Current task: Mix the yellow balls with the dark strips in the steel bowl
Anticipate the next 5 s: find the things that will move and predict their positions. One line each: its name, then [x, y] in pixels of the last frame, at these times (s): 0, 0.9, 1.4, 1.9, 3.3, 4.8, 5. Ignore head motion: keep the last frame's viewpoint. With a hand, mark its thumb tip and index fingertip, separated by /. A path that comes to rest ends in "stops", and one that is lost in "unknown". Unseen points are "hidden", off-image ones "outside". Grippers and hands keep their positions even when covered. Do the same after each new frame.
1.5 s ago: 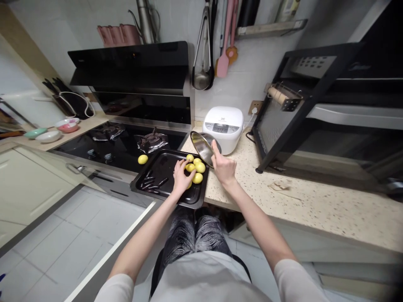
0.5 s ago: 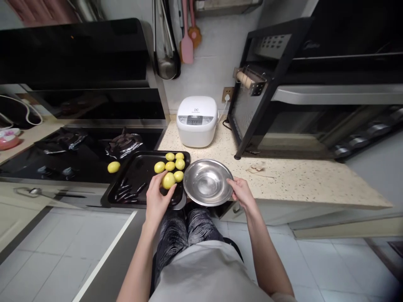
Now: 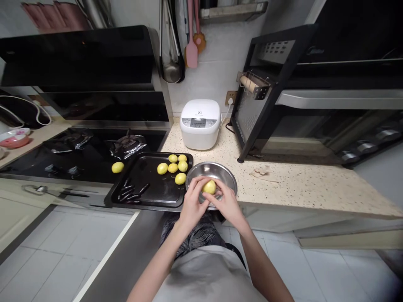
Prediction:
yellow lemon: [210, 187] [211, 184] [212, 184] [211, 185] [215, 179] stops
yellow lemon: [181, 179] [175, 175] [202, 181] [201, 181] [203, 177] stops
yellow lemon: [183, 166] [183, 166] [183, 166] [183, 166] [199, 182] [202, 192] [202, 192]
left hand: [210, 193]/[213, 180] [179, 179]/[177, 168] [200, 186]/[204, 176] [200, 187]/[203, 182] [197, 187]/[199, 175] [173, 171]/[179, 168] [182, 175]/[185, 165]
right hand: [204, 192]/[204, 179] [212, 187]/[210, 177] [214, 187]/[210, 179] [215, 187]/[209, 178] [219, 190]/[212, 186] [211, 196]/[204, 194] [214, 196]/[208, 193]

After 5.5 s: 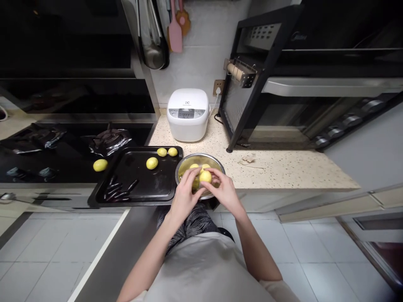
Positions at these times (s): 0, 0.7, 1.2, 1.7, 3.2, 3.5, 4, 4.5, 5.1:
yellow lemon: [206, 168] [206, 168] [206, 168] [206, 168] [197, 165] [208, 172] [207, 170] stops
yellow lemon: [152, 163] [152, 163] [152, 163] [152, 163] [189, 171] stops
yellow lemon: [173, 152] [173, 152] [173, 152] [173, 152] [173, 152] [173, 152] [173, 153] [175, 151] [201, 174]
left hand: [205, 186]/[204, 170] [196, 184]/[200, 183] [175, 179]/[178, 171] [154, 168]/[156, 160] [188, 174]/[188, 171] [174, 163]/[177, 158] [170, 158]/[177, 151] [177, 155]/[176, 148] [202, 176]/[205, 171]
right hand: [201, 181]/[203, 171] [212, 183]/[209, 176] [212, 183]/[209, 179] [212, 182]/[208, 170] [201, 169]/[195, 161] [214, 171]/[208, 164] stops

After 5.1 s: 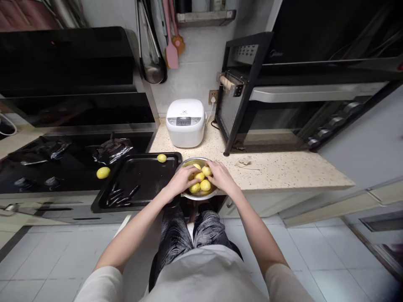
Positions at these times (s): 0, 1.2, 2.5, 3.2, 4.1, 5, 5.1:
yellow lemon: [162, 158] [162, 158] [162, 158] [163, 158] [200, 174] [211, 179] [210, 180]
left hand: [201, 179]/[203, 174] [197, 179]/[203, 179] [198, 179]/[202, 178] [166, 163]/[169, 156] [202, 179]/[203, 171] [204, 184]/[209, 177] [203, 183]/[208, 177]
right hand: [211, 174]/[205, 167] [209, 175]/[204, 169] [212, 168]/[208, 169] [201, 186]/[204, 184] [209, 182]/[208, 176] stops

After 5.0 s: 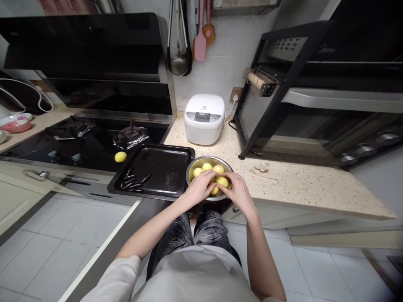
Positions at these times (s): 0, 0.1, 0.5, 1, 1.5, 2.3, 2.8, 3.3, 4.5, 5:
dark purple strip: [145, 179] [145, 179] [145, 179] [146, 176] [204, 173] stops
dark purple strip: hidden hidden hidden hidden hidden hidden [129, 175] [157, 171] [212, 170] [211, 171]
left hand: [215, 185]/[221, 179] [214, 184]/[219, 179] [181, 181]/[184, 176] [147, 179]/[152, 176] [203, 175]/[209, 173] [175, 175]/[183, 169] [128, 177]/[134, 179] [158, 174]/[159, 172] [185, 183]/[189, 176] [183, 173]/[189, 163]
right hand: [218, 184]/[219, 178] [219, 183]/[219, 178] [219, 185]/[220, 183] [229, 184]/[266, 162] [221, 187]/[221, 176] [217, 187]/[243, 167] [206, 193]/[214, 174] [212, 192]/[211, 178] [210, 175]/[211, 167] [216, 180]/[218, 173]

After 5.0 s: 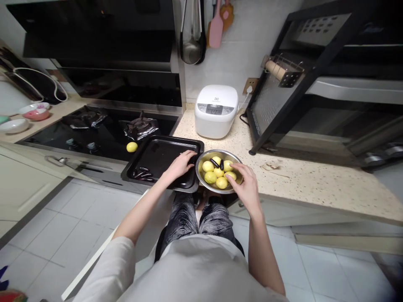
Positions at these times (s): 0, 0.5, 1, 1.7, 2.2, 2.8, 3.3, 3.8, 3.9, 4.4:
dark purple strip: hidden [191, 158] [212, 170] stops
dark purple strip: hidden hidden hidden hidden [145, 165] [216, 175] stops
dark purple strip: hidden hidden hidden hidden hidden hidden hidden [145, 174] [147, 173] [202, 177]
left hand: [192, 165]/[198, 156] [188, 160]/[190, 159] [213, 171]/[215, 169] [162, 169]/[168, 165] [144, 166]/[148, 165] [217, 178]/[218, 176] [203, 180]/[204, 175] [147, 175]/[152, 175] [147, 175]/[153, 176] [201, 178]/[206, 169]
right hand: [227, 174]/[229, 166] [231, 180]/[231, 175] [230, 181]/[229, 176] [228, 184]/[228, 178] [229, 183]/[228, 178] [229, 183]/[227, 178] [232, 183]/[233, 175] [228, 183]/[228, 177] [232, 183]/[232, 172] [218, 188]/[213, 176]

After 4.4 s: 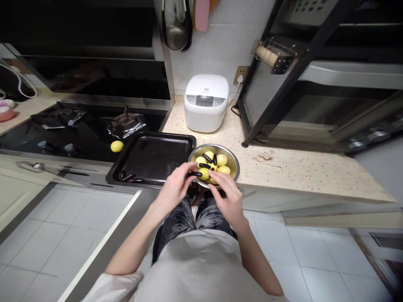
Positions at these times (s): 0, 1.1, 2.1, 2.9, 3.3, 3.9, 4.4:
dark purple strip: [196, 174] [222, 165] hidden [220, 171] stops
dark purple strip: hidden [126, 177] [219, 166] [223, 166] stops
left hand: [195, 175]/[200, 166] [163, 169]/[168, 161] [210, 173]/[222, 167] [155, 170]/[152, 152] [122, 173]/[128, 171] [121, 171]/[130, 165] [182, 162]/[194, 155]
right hand: [212, 184]/[207, 172] [226, 164]/[225, 165] [224, 173]/[222, 169] [223, 174]/[222, 176] [226, 172]/[225, 173] [230, 165]/[226, 164] [230, 170]/[227, 170]

